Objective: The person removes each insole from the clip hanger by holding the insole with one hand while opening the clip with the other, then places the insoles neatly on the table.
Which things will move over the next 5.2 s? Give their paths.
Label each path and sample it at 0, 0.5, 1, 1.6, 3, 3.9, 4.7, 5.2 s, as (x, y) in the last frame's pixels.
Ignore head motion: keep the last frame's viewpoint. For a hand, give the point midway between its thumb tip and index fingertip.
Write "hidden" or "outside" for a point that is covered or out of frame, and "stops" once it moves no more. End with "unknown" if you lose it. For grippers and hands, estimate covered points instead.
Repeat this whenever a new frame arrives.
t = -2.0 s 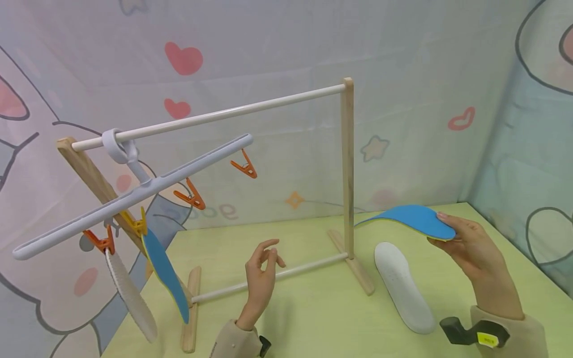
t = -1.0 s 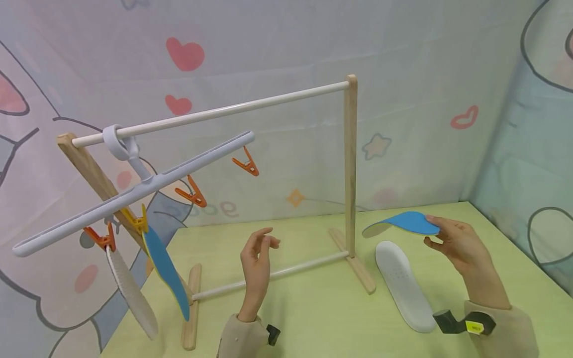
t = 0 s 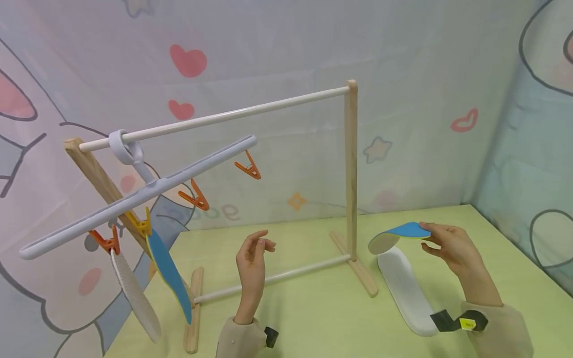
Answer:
blue insole: (400, 232) (400, 230) (399, 233) (405, 240) (406, 275) (405, 283) (405, 287) (405, 289)
right hand: (410, 224) (409, 223) (408, 226) (413, 236) (421, 274) (419, 286) (418, 292) (420, 298)

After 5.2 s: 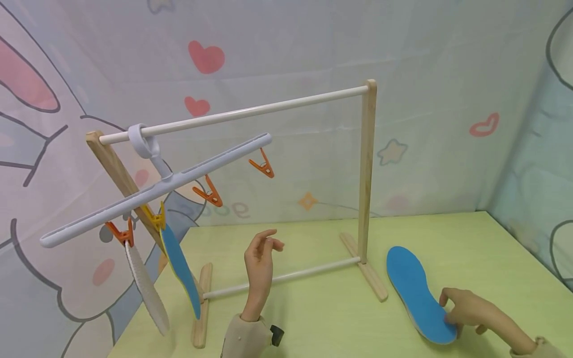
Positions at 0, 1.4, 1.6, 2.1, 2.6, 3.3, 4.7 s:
left hand: (274, 231) (272, 230) (271, 230) (271, 229) (274, 230) (268, 231) (228, 225)
right hand: (432, 305) (420, 272) (414, 268) (399, 262) (383, 256) (375, 252) (368, 258)

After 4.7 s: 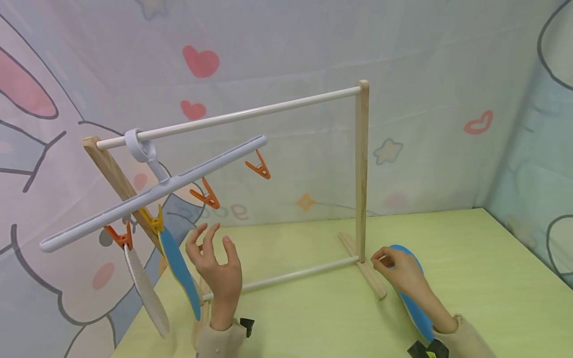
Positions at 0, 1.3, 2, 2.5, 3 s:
blue insole: (179, 268) hidden (205, 277) (211, 278) hidden
left hand: (225, 227) (188, 217) stops

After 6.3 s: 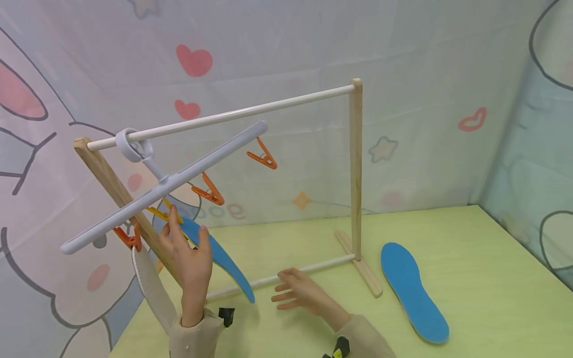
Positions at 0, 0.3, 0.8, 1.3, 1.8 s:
right hand: (278, 269) (272, 271) (266, 276) (263, 277) (260, 283)

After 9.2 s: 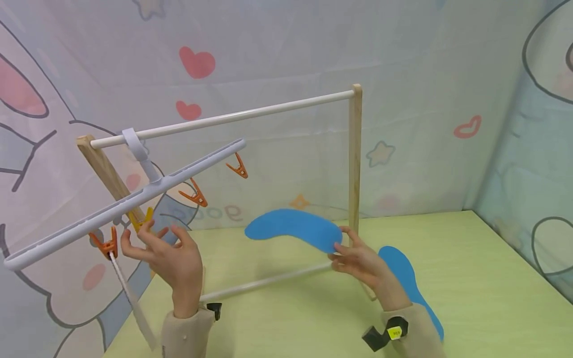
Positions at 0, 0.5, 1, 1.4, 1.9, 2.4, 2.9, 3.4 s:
blue insole: (295, 223) (305, 218) (318, 213) (327, 209) (342, 208) (363, 200) (372, 201) hidden
left hand: (169, 222) (197, 221) (235, 227) (235, 231) (239, 233) (242, 235) (244, 235) unknown
right hand: (332, 234) (343, 231) (357, 228) (368, 227) (383, 226) (406, 221) (415, 221) unknown

